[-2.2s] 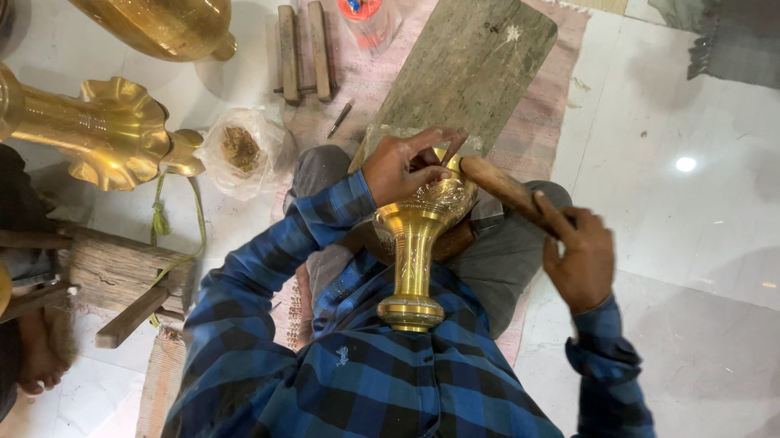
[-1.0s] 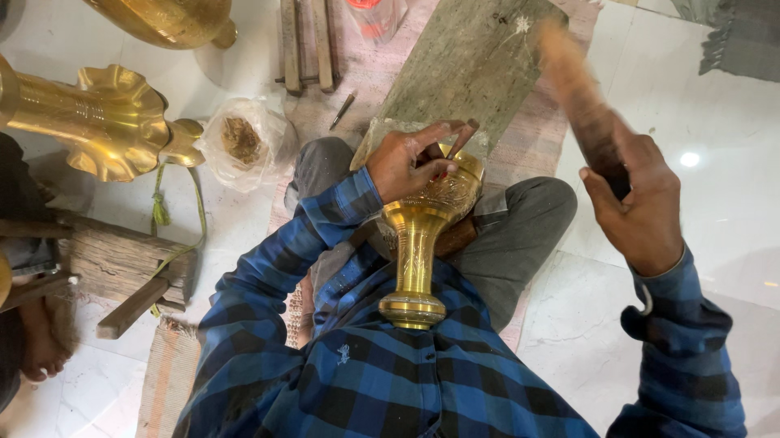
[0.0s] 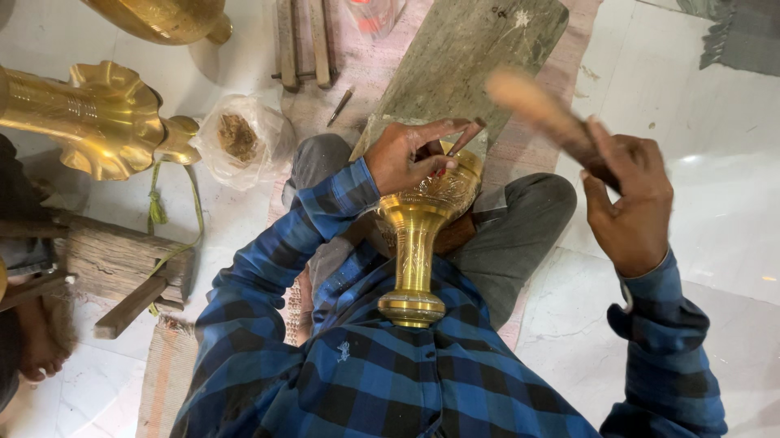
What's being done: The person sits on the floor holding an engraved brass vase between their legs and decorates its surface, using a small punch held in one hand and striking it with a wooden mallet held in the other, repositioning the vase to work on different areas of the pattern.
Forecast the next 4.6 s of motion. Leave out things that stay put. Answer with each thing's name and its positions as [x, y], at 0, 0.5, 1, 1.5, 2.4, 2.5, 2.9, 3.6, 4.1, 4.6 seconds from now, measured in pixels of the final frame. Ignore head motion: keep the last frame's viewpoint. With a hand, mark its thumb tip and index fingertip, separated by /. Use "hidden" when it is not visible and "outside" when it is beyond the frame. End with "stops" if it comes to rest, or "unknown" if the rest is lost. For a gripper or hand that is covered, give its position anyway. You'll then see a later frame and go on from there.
small metal punch: [463, 140] [462, 142] [446, 161] [447, 163] [448, 160] [448, 160] [450, 162] [452, 162] [451, 164] [319, 151]
wooden mallet stick: [561, 128] [557, 162] [538, 184] [549, 156] [571, 141] [539, 155] [536, 157] [541, 163] [539, 170] [523, 221]
left hand: [453, 164]/[466, 121] [452, 167]/[463, 124] [441, 181]/[448, 154] [441, 186]/[447, 146] [443, 182]/[453, 139] [443, 181]/[454, 139] [440, 180]/[455, 141] [442, 182]/[459, 140] [438, 187]/[454, 149] [335, 161]/[302, 126]
right hand: [588, 177]/[593, 127] [589, 189]/[570, 150] [569, 211]/[551, 175] [579, 199]/[575, 150] [578, 190]/[592, 141] [592, 185]/[574, 146] [583, 188]/[563, 152] [584, 191]/[562, 153] [584, 216]/[569, 174] [500, 251]/[514, 224]

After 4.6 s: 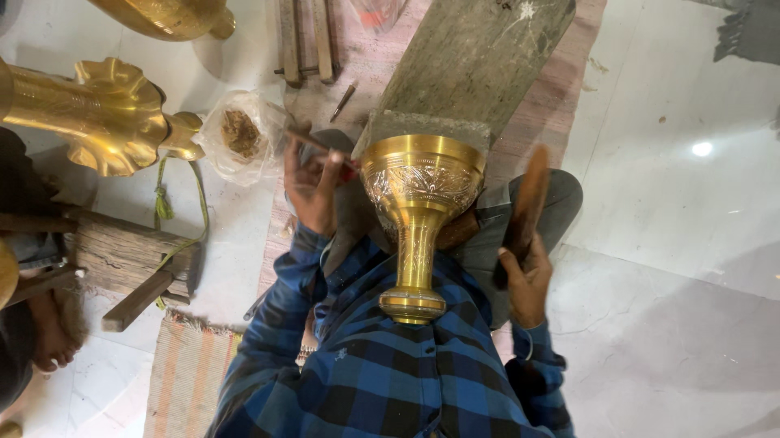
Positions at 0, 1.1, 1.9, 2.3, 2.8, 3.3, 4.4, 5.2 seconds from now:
small metal punch: [319, 147] [373, 241] [364, 247] [375, 255] [369, 252] [368, 254] [446, 163] [448, 163]
wooden mallet stick: [525, 217] [432, 303] [385, 337] [436, 313] [415, 321] [400, 327] [536, 175] [533, 164]
left hand: [335, 157]/[301, 122] [391, 248]/[373, 226] [376, 250]/[360, 234] [390, 263]/[375, 243] [384, 257]/[369, 239] [379, 258]/[364, 241] [439, 186]/[450, 147] [437, 181]/[451, 145]
right hand: [501, 247]/[516, 220] [422, 329]/[434, 290] [423, 329]/[419, 291] [426, 333]/[438, 285] [435, 330]/[436, 286] [430, 334]/[432, 286] [560, 212]/[564, 173] [568, 197]/[576, 153]

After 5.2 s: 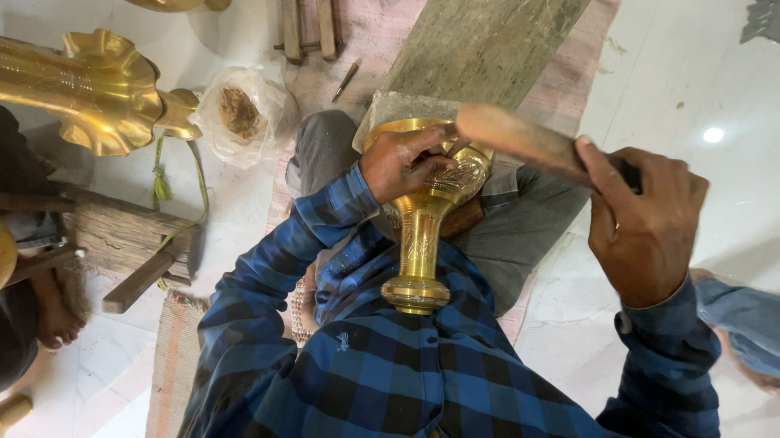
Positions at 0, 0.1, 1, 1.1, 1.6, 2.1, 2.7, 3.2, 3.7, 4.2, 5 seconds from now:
small metal punch: [457, 146] [459, 145] [462, 148] [462, 148] [462, 150] [473, 146] [491, 158] [494, 157] [496, 159] [497, 158] [487, 147]
wooden mallet stick: [548, 148] [604, 128] [586, 146] [554, 150] [570, 157] [520, 197] [610, 199] [610, 191] [622, 185] [567, 196] [558, 195]
left hand: [444, 165]/[461, 127] [444, 164]/[462, 126] [449, 167]/[470, 129] [450, 168]/[473, 132] [442, 169]/[465, 134] [457, 161]/[484, 125] [464, 165]/[510, 142] [468, 168]/[511, 139] [465, 163]/[511, 139] [469, 166]/[514, 141] [474, 159]/[515, 130]
right hand: [585, 184]/[597, 136] [584, 188]/[601, 138] [571, 199]/[612, 147] [576, 197]/[593, 155] [578, 205]/[610, 163] [530, 240]/[548, 198] [567, 240]/[608, 202] [569, 230]/[612, 194] [564, 232]/[614, 193] [562, 234]/[592, 203] [555, 240]/[581, 199]

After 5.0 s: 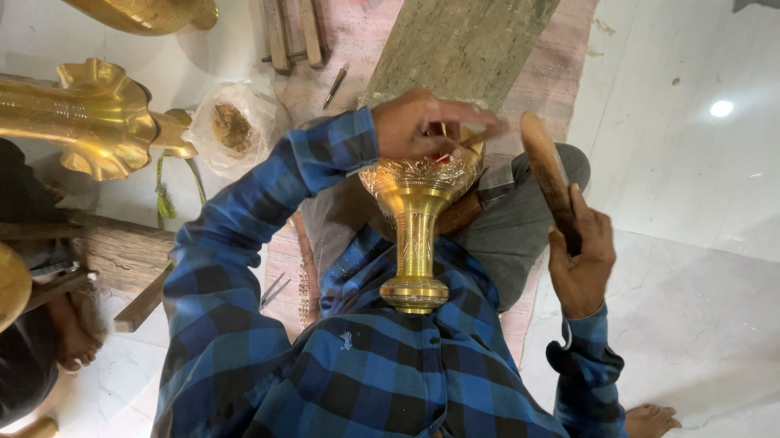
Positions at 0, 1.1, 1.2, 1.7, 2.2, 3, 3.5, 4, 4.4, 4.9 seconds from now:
small metal punch: [474, 140] [443, 121] [445, 118] [446, 121] [448, 119] [393, 141] [395, 142] [396, 134] stops
wooden mallet stick: [552, 183] [596, 68] [551, 105] [588, 74] [555, 108] [553, 123] [506, 68] [520, 56] [521, 61] [511, 67]
left hand: [463, 153]/[500, 120] [441, 147]/[443, 93] [441, 145]/[444, 92] [441, 145]/[449, 90] [444, 146]/[453, 88] [415, 153]/[385, 123] [413, 151]/[378, 117] [413, 148]/[383, 112] stops
right hand: [554, 228]/[576, 185] [593, 139]/[603, 69] [595, 143]/[582, 87] [595, 146]/[595, 86] [592, 150]/[603, 89] [587, 135]/[542, 112] [564, 68]/[500, 36] [556, 66]/[483, 48] [559, 76]/[488, 42] [545, 84]/[472, 55]

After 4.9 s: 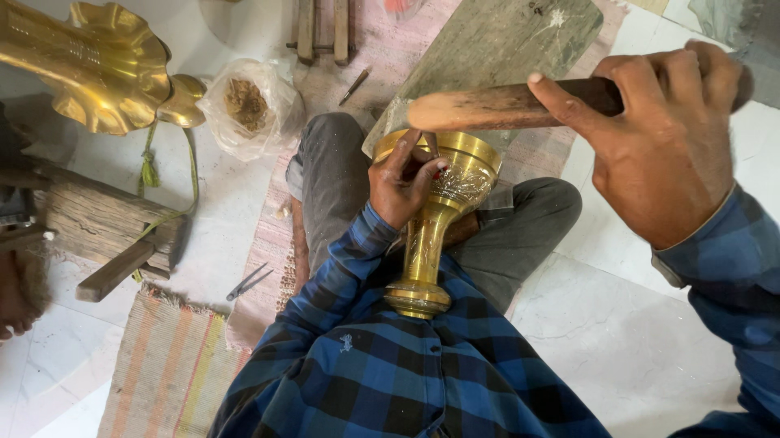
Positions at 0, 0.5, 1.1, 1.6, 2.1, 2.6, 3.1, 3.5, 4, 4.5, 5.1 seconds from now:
small metal punch: [433, 147] [431, 148] [355, 207] [388, 232] [371, 229] [378, 229] [385, 213] [451, 145] [454, 148] [458, 146] [462, 147]
wooden mallet stick: [570, 102] [590, 129] [494, 258] [443, 281] [405, 280] [435, 286] [469, 259] [543, 190] [605, 119] [557, 136] [568, 145]
left hand: [440, 159]/[423, 121] [441, 163]/[425, 120] [368, 208]/[342, 180] [403, 241]/[376, 206] [391, 235]/[366, 207] [394, 239]/[369, 210] [398, 218]/[377, 187] [444, 169]/[456, 124] [446, 171]/[462, 125] stops
right hand: [595, 123]/[539, 84] [619, 147]/[573, 113] [455, 288]/[466, 278] [431, 320]/[441, 288] [417, 312]/[440, 288] [426, 323]/[444, 292] [454, 291]/[468, 270] [560, 226]/[574, 181] [599, 180]/[628, 118] [596, 180]/[596, 124] [592, 180]/[591, 132]

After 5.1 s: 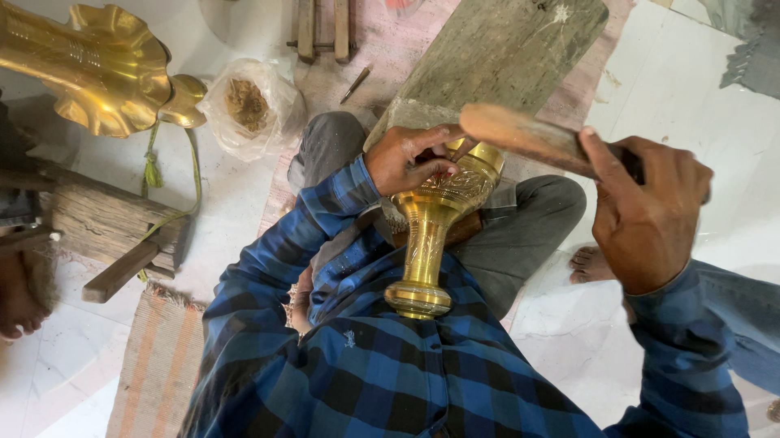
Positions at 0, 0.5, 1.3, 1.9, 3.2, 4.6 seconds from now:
small metal punch: [463, 150] [468, 148] [466, 154] [458, 137] [492, 157] [484, 146]
wooden mallet stick: [570, 148] [583, 135] [547, 154] [534, 184] [577, 184] [561, 188]
left hand: [451, 170]/[469, 124] [452, 170]/[475, 125] [452, 172]/[479, 132] [450, 166]/[465, 112] [463, 169]/[510, 138] [470, 156]/[507, 123]
right hand: [595, 184]/[594, 137] [589, 177]/[608, 133] [577, 187]/[584, 146] [553, 220]/[562, 177] [574, 220]/[606, 182] [563, 232]/[586, 194]

